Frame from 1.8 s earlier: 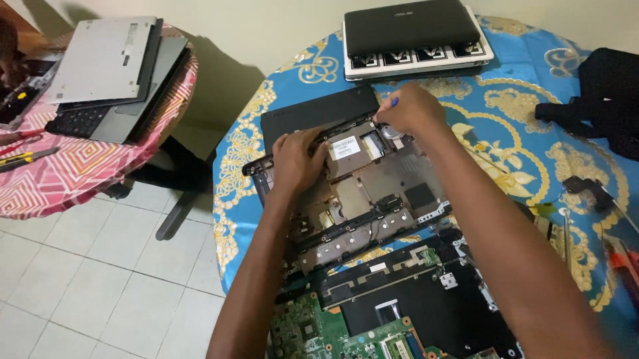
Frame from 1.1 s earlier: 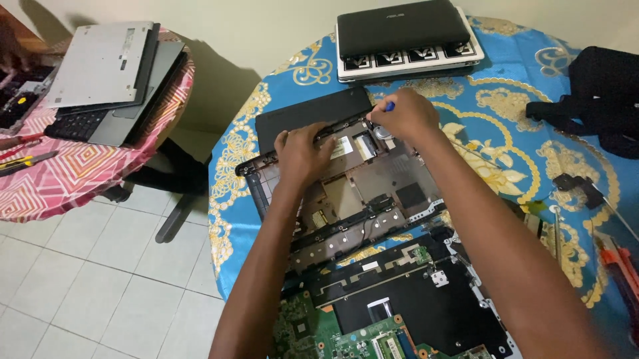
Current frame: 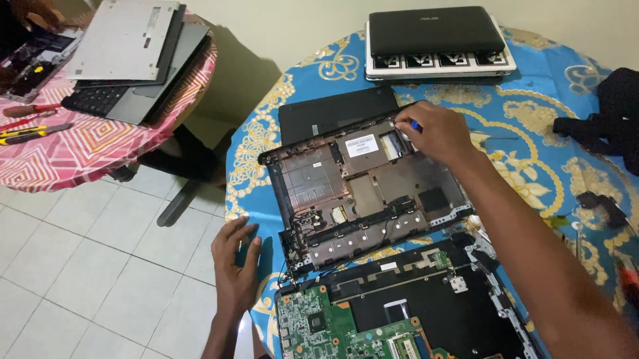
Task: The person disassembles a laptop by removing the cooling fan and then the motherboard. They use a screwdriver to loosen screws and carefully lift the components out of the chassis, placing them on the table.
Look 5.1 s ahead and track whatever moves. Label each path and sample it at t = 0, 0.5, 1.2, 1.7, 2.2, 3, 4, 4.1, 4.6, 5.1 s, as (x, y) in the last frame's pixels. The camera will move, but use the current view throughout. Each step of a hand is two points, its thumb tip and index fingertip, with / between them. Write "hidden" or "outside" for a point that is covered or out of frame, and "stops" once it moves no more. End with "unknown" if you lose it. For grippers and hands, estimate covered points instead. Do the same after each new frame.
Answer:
black laptop top case assembly: (411, 309) (411, 309) (411, 309) (411, 309) (411, 309) (412, 335) (421, 335) (417, 335) (403, 330) (403, 330)
green motherboard: (344, 334) (344, 334) (344, 334) (344, 334) (344, 334) (344, 334) (344, 334) (344, 334) (354, 348) (362, 347)
blue-handled screwdriver: (413, 126) (415, 128) (410, 131) (431, 140) (518, 314) outside hidden hidden outside outside
left hand: (258, 244)/(254, 227) (256, 242)/(253, 226) (254, 241)/(254, 228) (254, 241)/(253, 229) (254, 243)/(252, 230) outside outside outside outside/(287, 353) outside/(288, 352)
right hand: (398, 126)/(398, 121) (400, 127)/(399, 124) (389, 136)/(401, 124) (404, 147)/(411, 129) (464, 298)/(468, 254) outside outside outside/(601, 358) outside/(482, 342) outside/(477, 349)

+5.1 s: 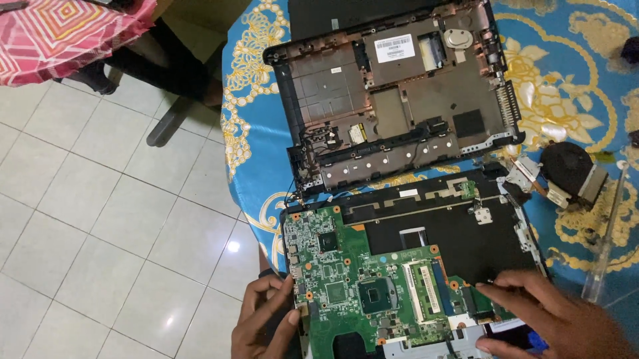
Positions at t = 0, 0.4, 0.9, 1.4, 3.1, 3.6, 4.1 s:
laptop bottom case with copper-brown interior: (391, 104) (391, 104) (391, 104) (391, 104) (391, 104) (391, 110) (378, 105)
black laptop top case assembly: (416, 261) (416, 261) (416, 261) (416, 261) (416, 261) (420, 277) (429, 277)
green motherboard: (370, 277) (370, 278) (369, 279) (373, 289) stops
blue-handled screwdriver: (535, 341) (527, 336) (503, 339) (510, 341) hidden outside outside
left hand: (296, 308)/(291, 277) (291, 316)/(291, 287) (278, 313)/(288, 290) (283, 313)/(294, 299) (252, 236)/(251, 214) (283, 99)/(291, 95) (279, 91)/(293, 90)
right hand: (492, 347)/(481, 285) (480, 344)/(476, 273) (464, 357)/(461, 276) (468, 352)/(460, 287) outside/(591, 340) (515, 356)/(475, 358) outside/(462, 353)

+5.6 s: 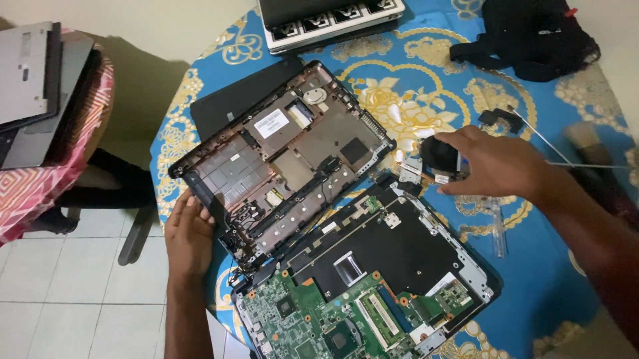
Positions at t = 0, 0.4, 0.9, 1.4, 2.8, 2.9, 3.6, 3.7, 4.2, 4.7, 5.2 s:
black cooling fan with heatsink: (437, 159) (435, 155) (502, 118) (540, 138) (580, 125) (581, 123) (553, 134) (549, 133) (559, 133) (558, 142) (543, 139)
blue-handled screwdriver: (461, 163) (473, 158) (541, 127) hidden hidden hidden hidden hidden (603, 143) hidden hidden
right hand: (440, 191)/(439, 132) (441, 185)/(438, 136) (496, 158)/(512, 99) (518, 164)/(549, 131) (600, 127)/(583, 148) (604, 128)/(590, 143) (529, 152)/(560, 131) (525, 149)/(556, 132) (549, 138)/(559, 132) (577, 129)/(589, 166) (522, 155)/(547, 138)

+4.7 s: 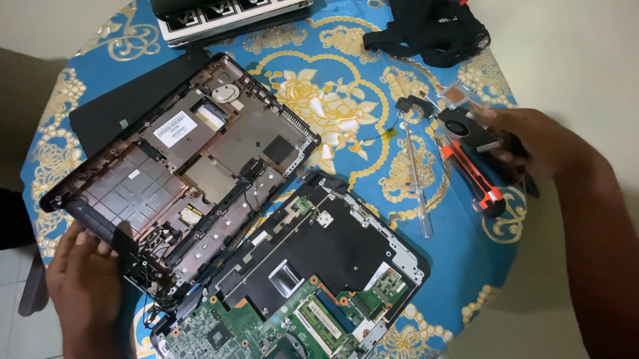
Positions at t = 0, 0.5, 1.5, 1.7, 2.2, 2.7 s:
black laptop top case assembly: (300, 287) (300, 287) (300, 287) (300, 287) (307, 284) (312, 282)
black cooling fan with heatsink: (466, 125) (454, 122) (462, 141) stops
left hand: (85, 239)/(89, 221) (89, 243)/(86, 222) (87, 240)/(91, 217) (88, 240)/(89, 217) (77, 214)/(103, 208) (84, 201)/(105, 194)
right hand: (479, 112)/(492, 145) (437, 140)/(456, 122) (455, 177)/(468, 157) (445, 257)/(451, 227) unknown

